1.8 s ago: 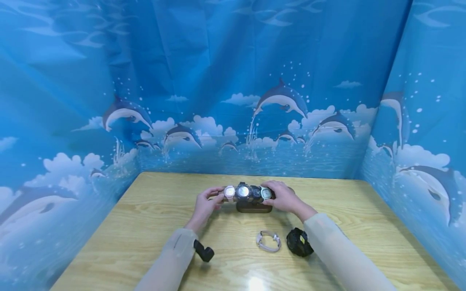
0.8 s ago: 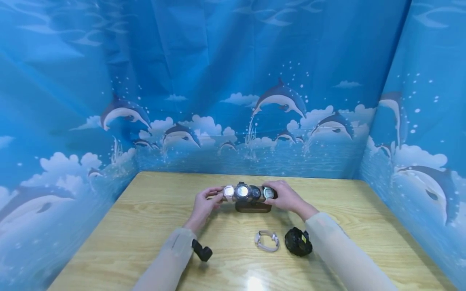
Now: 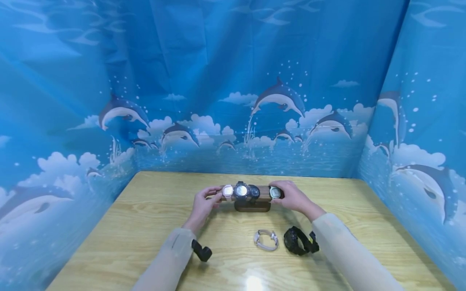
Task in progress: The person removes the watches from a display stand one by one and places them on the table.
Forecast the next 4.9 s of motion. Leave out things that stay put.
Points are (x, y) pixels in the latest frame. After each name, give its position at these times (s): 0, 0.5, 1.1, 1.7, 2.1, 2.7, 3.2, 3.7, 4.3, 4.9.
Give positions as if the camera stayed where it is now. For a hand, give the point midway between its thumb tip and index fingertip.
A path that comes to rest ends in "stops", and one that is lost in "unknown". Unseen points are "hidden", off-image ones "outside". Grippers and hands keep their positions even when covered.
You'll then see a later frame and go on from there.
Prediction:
mint green digital watch: (275, 192) (281, 193) (283, 192) (283, 192) (283, 193) (287, 192) (287, 193) (288, 193) (290, 192) (293, 192)
right hand: (269, 194) (274, 194) (278, 194) (275, 194) (276, 194) (281, 193) (282, 193) (282, 194) (285, 193) (288, 194)

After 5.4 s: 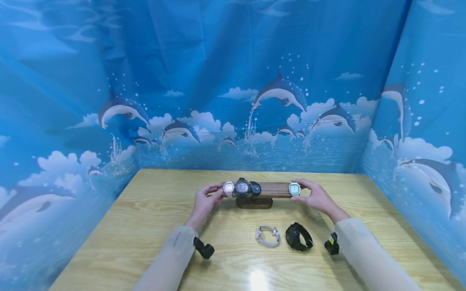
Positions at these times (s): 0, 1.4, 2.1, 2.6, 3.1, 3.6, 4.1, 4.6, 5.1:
mint green digital watch: (295, 189) (305, 192) (310, 195) (312, 198) (316, 201) (318, 205) (321, 209) (323, 215) (325, 222)
right hand: (291, 190) (302, 193) (306, 195) (308, 198) (312, 201) (315, 205) (318, 209) (320, 215) (322, 223)

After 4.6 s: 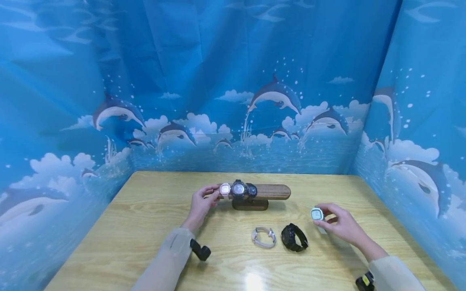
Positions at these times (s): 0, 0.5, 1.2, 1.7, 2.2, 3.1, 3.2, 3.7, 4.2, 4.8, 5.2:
mint green digital watch: (318, 215) (321, 223) (321, 232) (319, 240) stops
right hand: (315, 215) (317, 223) (317, 232) (315, 240) (315, 237) (310, 218) (309, 216) (302, 207) (297, 199) (294, 192) (291, 190)

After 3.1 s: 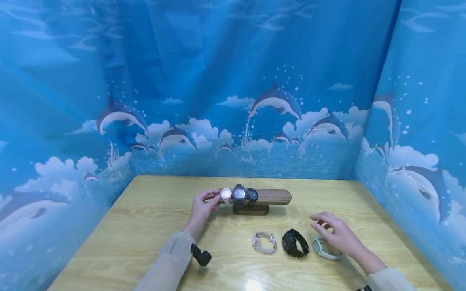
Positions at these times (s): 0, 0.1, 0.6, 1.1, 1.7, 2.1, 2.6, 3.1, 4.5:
left hand: (219, 194) (219, 194) (219, 194) (219, 194) (219, 194) (219, 194) (219, 194) (218, 194) (228, 194)
right hand: (310, 222) (309, 220) (303, 212) (298, 203) (295, 196) (291, 194) (286, 193) stops

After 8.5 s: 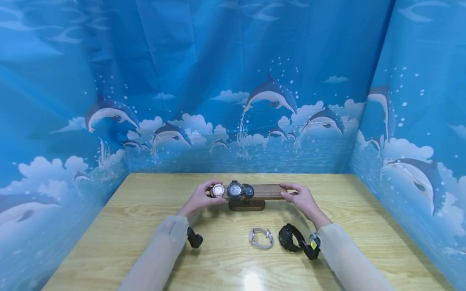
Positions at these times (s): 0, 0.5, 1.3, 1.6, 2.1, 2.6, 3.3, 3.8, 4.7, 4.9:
pale pink digital watch: (218, 190) (217, 190) (214, 191) (210, 191) (205, 193) (204, 198) (206, 206) (211, 211) (224, 222) (227, 224)
left hand: (223, 192) (220, 191) (216, 191) (213, 192) (208, 194) (206, 199) (209, 207) (213, 211) (227, 224) (230, 227)

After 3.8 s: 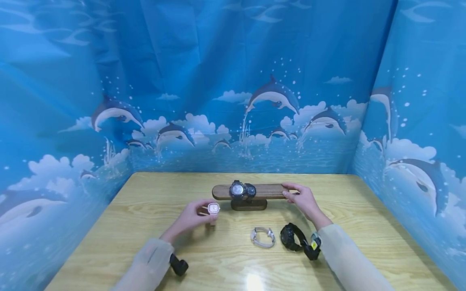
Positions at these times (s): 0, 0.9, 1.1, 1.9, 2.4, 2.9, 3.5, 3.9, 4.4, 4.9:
pale pink digital watch: (213, 209) (226, 220) (229, 223) (238, 230) (240, 231) (232, 233) (233, 238) stops
left hand: (216, 210) (229, 222) (232, 225) (242, 232) (243, 234) (236, 233) (229, 238) (227, 239) (227, 238) (224, 229)

